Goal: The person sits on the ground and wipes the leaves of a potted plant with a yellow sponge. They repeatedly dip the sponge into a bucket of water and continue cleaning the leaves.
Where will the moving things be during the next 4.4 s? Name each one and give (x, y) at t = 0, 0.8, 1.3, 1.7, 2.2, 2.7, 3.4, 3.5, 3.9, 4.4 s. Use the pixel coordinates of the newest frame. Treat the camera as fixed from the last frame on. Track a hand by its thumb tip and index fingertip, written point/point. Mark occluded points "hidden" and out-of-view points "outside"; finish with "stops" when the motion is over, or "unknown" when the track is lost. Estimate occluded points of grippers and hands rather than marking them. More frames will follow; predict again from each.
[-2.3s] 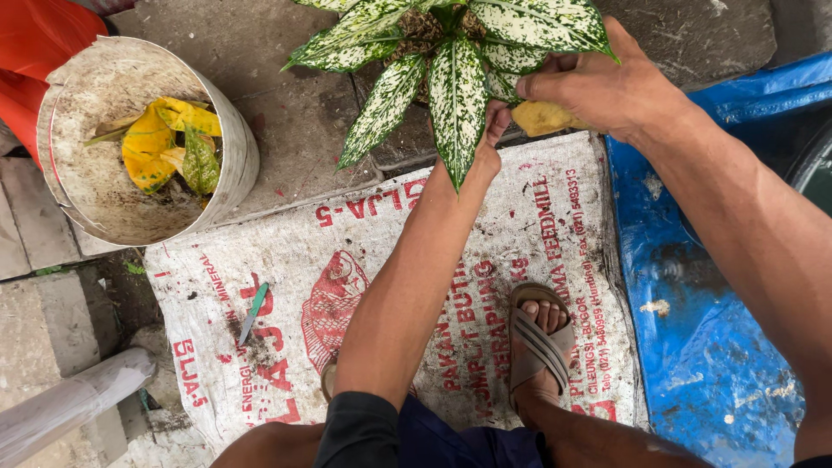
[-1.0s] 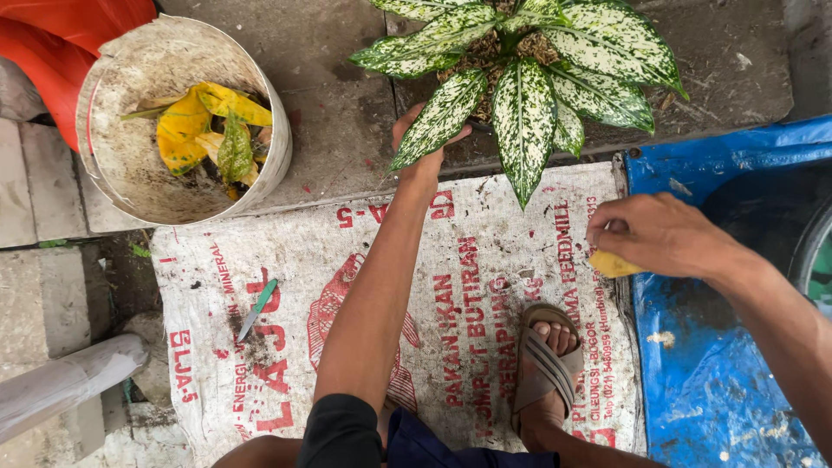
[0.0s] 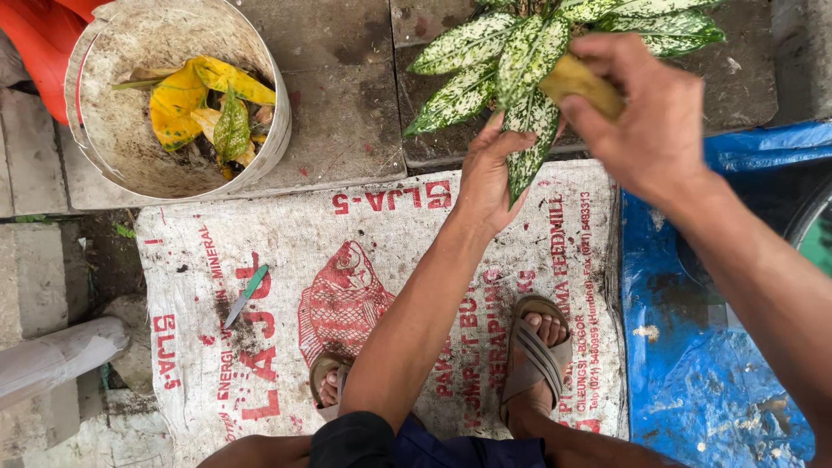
yellow sponge: (578, 86) (519, 119) (486, 137) (481, 157) (496, 212) (618, 201) (576, 73) (528, 100) (517, 87) (485, 102)
left hand: (533, 138)/(534, 98) (513, 148)/(508, 98) (432, 98)/(501, 93) (422, 109)/(515, 81) (472, 95)/(497, 80) (525, 155)/(543, 82) (515, 95)/(503, 87) (495, 84)/(506, 79) (470, 92)/(484, 84) (452, 90)/(482, 87)
right hand: (566, 97)/(562, 70) (548, 96)/(520, 91) (535, 131)/(497, 130) (528, 143)/(502, 150) (539, 216)/(524, 211) (634, 190)/(627, 167) (577, 103)/(577, 65) (556, 104)/(551, 67) (539, 94)/(537, 85) (530, 107)/(503, 87)

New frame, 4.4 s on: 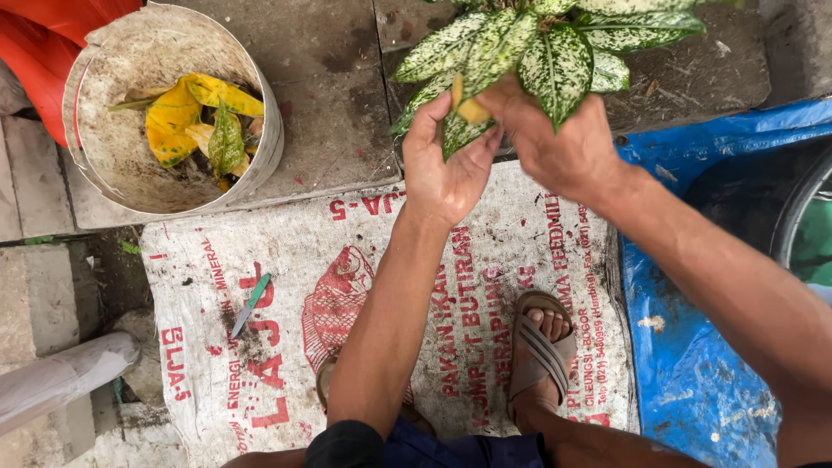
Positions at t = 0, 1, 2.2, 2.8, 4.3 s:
yellow sponge: (471, 107) (506, 111) (526, 270) (518, 272) (472, 64)
left hand: (438, 96)/(467, 92) (423, 95)/(477, 107) (406, 96)/(426, 79) (456, 96)/(429, 51) (445, 60)/(462, 55)
right hand: (515, 110)/(487, 91) (516, 117)/(512, 105) (549, 270)/(534, 259) (532, 267)/(535, 273) (511, 74)/(504, 75)

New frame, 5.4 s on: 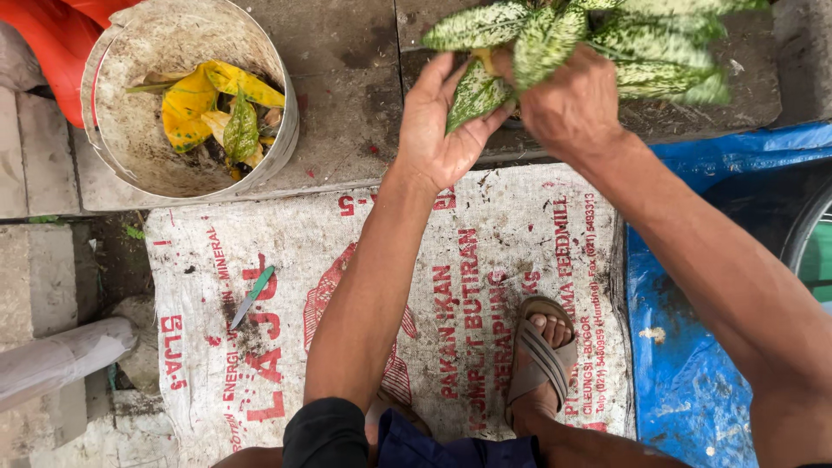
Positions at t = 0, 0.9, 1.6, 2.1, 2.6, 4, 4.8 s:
yellow sponge: (484, 60) (447, 119) (481, 87) (498, 83) (520, 83) (500, 84) (495, 78)
left hand: (443, 52)/(488, 54) (399, 43)/(477, 60) (469, 70)/(487, 61) (461, 80)/(477, 61) (460, 79)/(476, 67) (510, 111)/(506, 72) (492, 97)/(516, 71)
right hand: (503, 68)/(482, 61) (491, 112)/(479, 113) (524, 104)/(509, 102) (542, 81)/(526, 74) (573, 84)/(572, 68) (542, 79)/(522, 85) (536, 84)/(524, 85)

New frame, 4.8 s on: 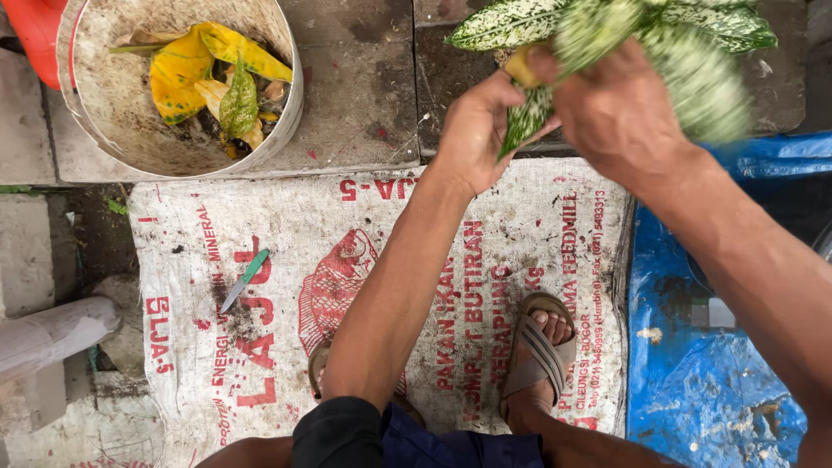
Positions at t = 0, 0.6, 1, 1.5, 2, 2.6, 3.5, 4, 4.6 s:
yellow sponge: (523, 68) (516, 69) (494, 110) (496, 178) (624, 145) (644, 143) (620, 185) (713, 133) (638, 7)
left hand: (517, 89)/(541, 59) (426, 48)/(528, 48) (419, 46)/(522, 47) (500, 74)/(506, 51) (499, 103)/(493, 82) (466, 95)/(465, 75) (510, 32)/(484, 8) (455, 25)/(453, 15) (567, 88)/(560, 37)
right hand: (567, 78)/(554, 78) (546, 99)/(516, 87) (534, 122)/(505, 104) (541, 181)/(514, 168) (659, 152)/(645, 128) (682, 147)/(666, 123) (651, 183)/(637, 165) (747, 133)/(738, 108) (671, 35)/outside

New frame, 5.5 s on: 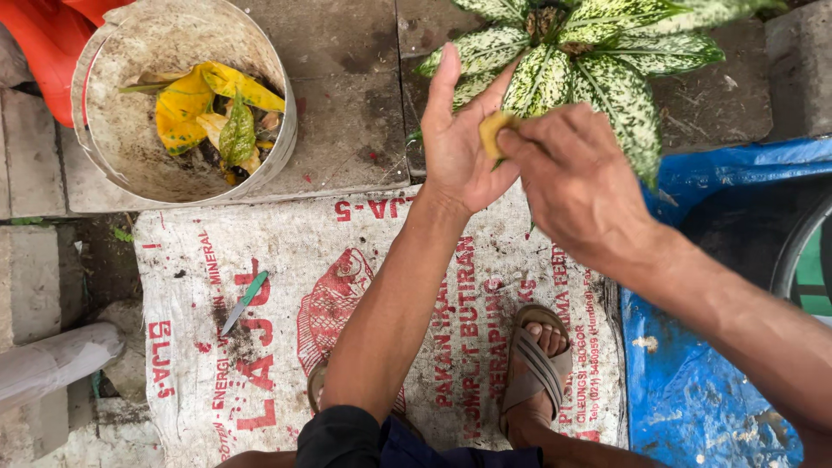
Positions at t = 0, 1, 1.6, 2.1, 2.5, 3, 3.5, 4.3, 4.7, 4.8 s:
yellow sponge: (495, 134) (584, 135) (544, 34) (497, 131) (739, 54) (534, 45) (614, 145) (576, 60) (552, 65) (546, 81)
left hand: (443, 67)/(546, 58) (530, 72)/(558, 13) (504, 42)/(522, 38) (453, 25)/(494, 18) (511, 74)/(508, 104) (525, 101)/(534, 81) (550, 45)/(519, 52) (554, 36)/(559, 23) outside/(540, 25) outside/(541, 18)
right hand: (536, 163)/(512, 143) (600, 128)/(593, 109) (564, 65)/(563, 38) (521, 156)/(515, 134) (784, 78)/(788, 30) (564, 66)/(554, 39) (631, 130)/(624, 113) (586, 85)/(588, 39) (561, 124)/(550, 76) (559, 140)/(544, 93)

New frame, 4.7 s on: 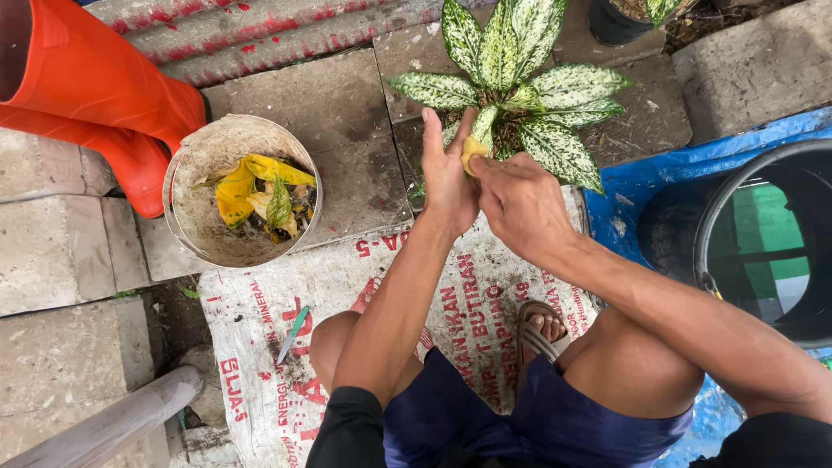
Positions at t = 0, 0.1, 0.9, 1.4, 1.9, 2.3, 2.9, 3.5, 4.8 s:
yellow sponge: (473, 156) (470, 168) (487, 168) (469, 127) (454, 145) (442, 161) (442, 161) (512, 208) (470, 122)
left hand: (421, 117)/(476, 112) (421, 117)/(474, 109) (447, 132)/(436, 129) (458, 156)/(463, 130) (458, 165)/(454, 133) (398, 125)/(462, 131) (390, 128)/(467, 121) (464, 174)/(468, 132) (450, 125)/(469, 124)
right hand: (486, 189)/(473, 163) (485, 200)/(470, 174) (504, 158)/(489, 151) (492, 139)/(484, 128) (492, 155)/(483, 153) (480, 168)/(464, 159) (469, 185)/(456, 174) (537, 203)/(521, 193) (494, 155)/(495, 158)

